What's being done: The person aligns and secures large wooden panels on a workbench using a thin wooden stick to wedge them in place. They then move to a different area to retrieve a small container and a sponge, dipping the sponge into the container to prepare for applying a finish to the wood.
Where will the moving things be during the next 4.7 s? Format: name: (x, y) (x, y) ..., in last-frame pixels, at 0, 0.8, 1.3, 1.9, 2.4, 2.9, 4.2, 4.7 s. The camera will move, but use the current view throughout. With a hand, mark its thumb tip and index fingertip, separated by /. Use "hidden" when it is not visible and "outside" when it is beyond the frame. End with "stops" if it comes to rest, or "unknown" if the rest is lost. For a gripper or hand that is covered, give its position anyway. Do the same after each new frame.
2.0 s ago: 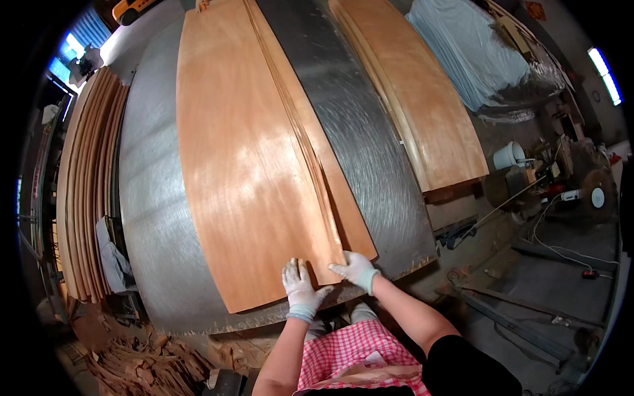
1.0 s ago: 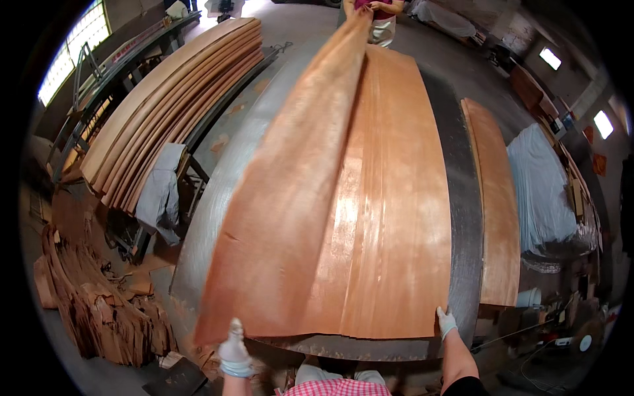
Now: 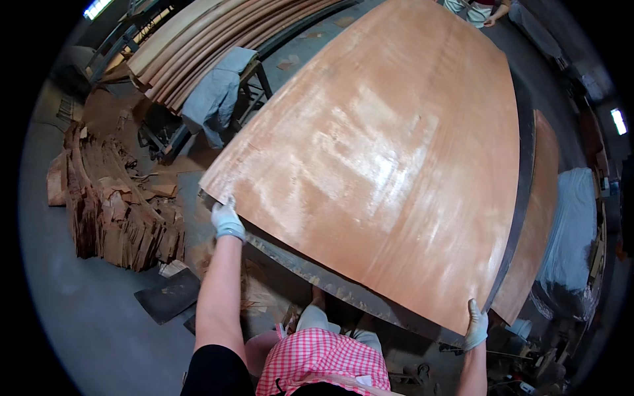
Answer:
stack of large wood veneer sheets: (386, 163) (408, 158) (459, 163) (482, 190) (455, 197) (463, 235) (477, 242) (465, 245)
left hand: (230, 195)/(227, 194) (375, 280)/(363, 275) (361, 265)/(360, 262) (309, 229)/(309, 230) (302, 228)/(304, 232) (302, 211)/(304, 220) (299, 208)/(299, 217) (281, 207)/(282, 215)
right hand: (470, 302)/(474, 296) (379, 310)/(404, 290) (454, 311)/(453, 312) (478, 334)/(482, 332) (442, 344)/(447, 345) (447, 328)/(447, 326) (477, 326)/(471, 323) (461, 335)/(454, 333)

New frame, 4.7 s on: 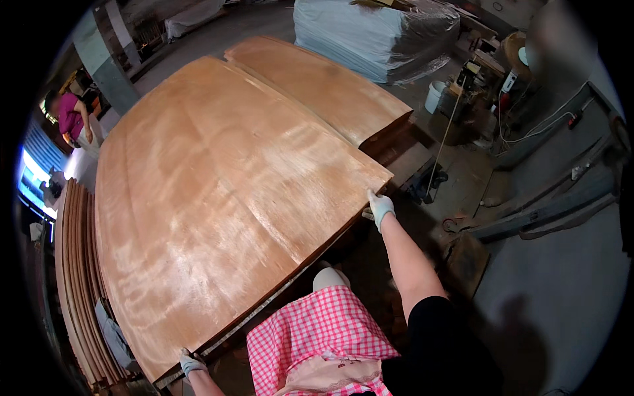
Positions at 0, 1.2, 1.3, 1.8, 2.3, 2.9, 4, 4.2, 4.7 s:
stack of large wood veneer sheets: (223, 198) (190, 226) (185, 219) (219, 200) (213, 190) (180, 214) (168, 238) (168, 238) (161, 252)
left hand: (179, 346)/(184, 349) (194, 337)/(198, 339) (189, 342)/(191, 342) (206, 337)/(195, 335) (245, 299)/(225, 286) (217, 332)/(206, 327) (153, 378)/(158, 386) (150, 381)/(155, 382) (141, 363)/(147, 358)
right hand: (368, 191)/(366, 200) (375, 186)/(376, 196) (368, 195)/(367, 198) (338, 239)/(342, 219) (296, 260)/(293, 241) (294, 263)/(288, 240) (313, 256)/(304, 231) (311, 258)/(302, 233) (321, 254)/(312, 228)

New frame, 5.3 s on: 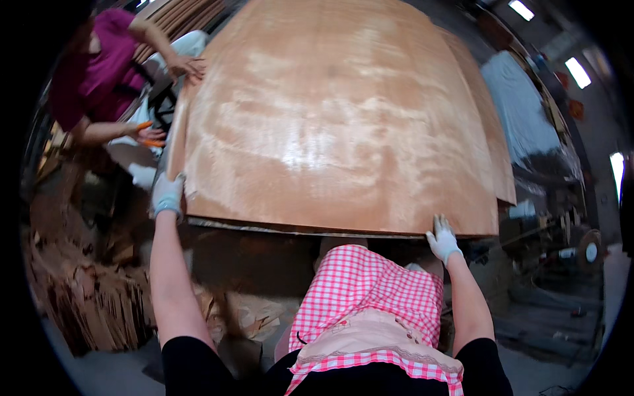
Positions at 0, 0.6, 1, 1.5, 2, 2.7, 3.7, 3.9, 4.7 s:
stack of large wood veneer sheets: (332, 114) (409, 127) (357, 107) (357, 107) (357, 107) (357, 107) (415, 112) (433, 106) (411, 89)
left hand: (181, 175)/(173, 176) (152, 184)/(159, 184) (188, 241)/(178, 235) (254, 233)/(251, 226) (241, 265)/(239, 261) (256, 287)/(256, 286) (272, 153)/(293, 146) (306, 84)/(324, 80) (404, 84)/(409, 59)

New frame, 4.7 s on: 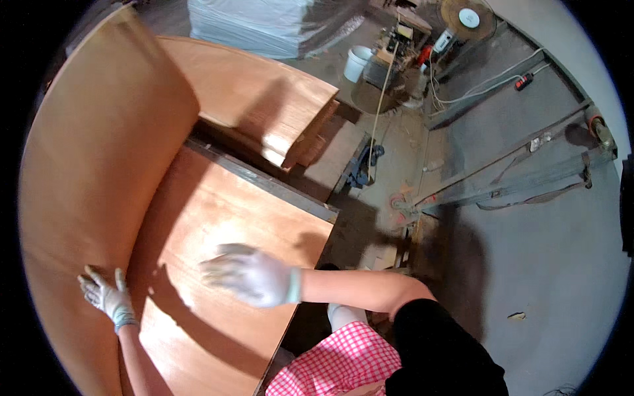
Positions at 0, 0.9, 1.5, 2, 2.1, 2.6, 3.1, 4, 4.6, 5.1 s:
stack of large wood veneer sheets: (129, 208) (127, 234) stops
long thin tan tape strip: (379, 109) (385, 126) (388, 133) (402, 177) (402, 208) outside outside outside outside outside
left hand: (112, 269)/(84, 266) (272, 217)/(252, 205) (265, 221)/(249, 206) (301, 290)/(293, 273) (305, 329)/(294, 312) outside outside outside outside outside
right hand: (234, 293)/(209, 281) (378, 183)/(380, 186) (372, 193)/(370, 196) (363, 251)/(360, 255) (346, 291)/(343, 295) outside outside outside outside outside

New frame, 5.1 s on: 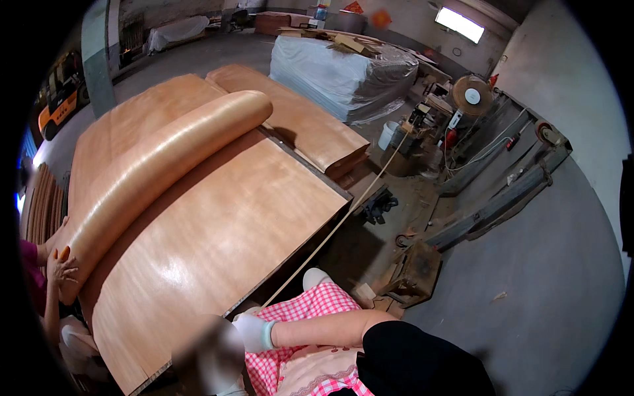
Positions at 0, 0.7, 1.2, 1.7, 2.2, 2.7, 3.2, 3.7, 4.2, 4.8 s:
long thin tan tape strip: (332, 233) (336, 227) (332, 236) (325, 245) (313, 252) (291, 277) (313, 249) (326, 234) (341, 234) (337, 230)
left hand: (203, 355)/(207, 347) (206, 361)/(214, 353) (207, 362)/(211, 357) (201, 370)/(203, 363) (202, 372)/(205, 365) (198, 374)/(199, 367) (192, 374)/(197, 365) (182, 367)/(193, 375) (197, 375)/(203, 387) (200, 383)/(205, 391)
right hand: (231, 347)/(235, 342) (230, 353)/(226, 350) (241, 352)/(234, 349) (240, 359)/(237, 349) (274, 289)/(266, 280) (292, 263)/(285, 256) (338, 229)/(335, 213) (342, 213)/(338, 205) (379, 194)/(381, 189) (368, 182)/(363, 182)

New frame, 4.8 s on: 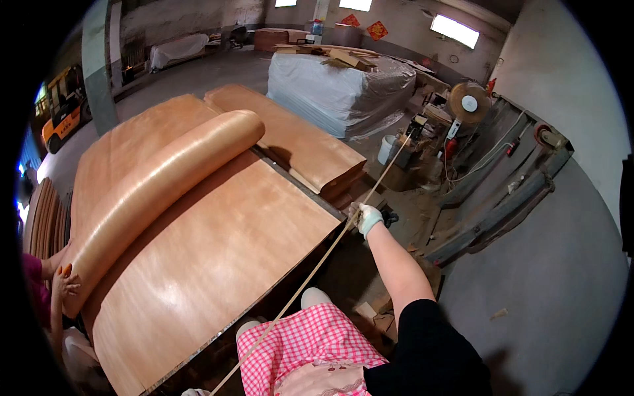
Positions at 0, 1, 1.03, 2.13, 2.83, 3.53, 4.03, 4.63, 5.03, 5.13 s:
long thin tan tape strip: (325, 257) (261, 316) (258, 318) (264, 316) (249, 316) (208, 349) (192, 361) (190, 365) (205, 356) (214, 350)
left hand: outside outside/(194, 390) (187, 395)/(192, 389) (186, 366)/(187, 362) (184, 380)/(185, 381) (150, 389)/(152, 390) outside outside outside outside
right hand: (361, 204)/(356, 204) (211, 355)/(220, 351) (207, 361)/(219, 359) (209, 363)/(211, 361) (239, 304)/(242, 299) (283, 282)/(289, 281) (295, 271)/(301, 274) (287, 280)/(295, 280) (281, 284)/(291, 281) (281, 283)/(291, 277)

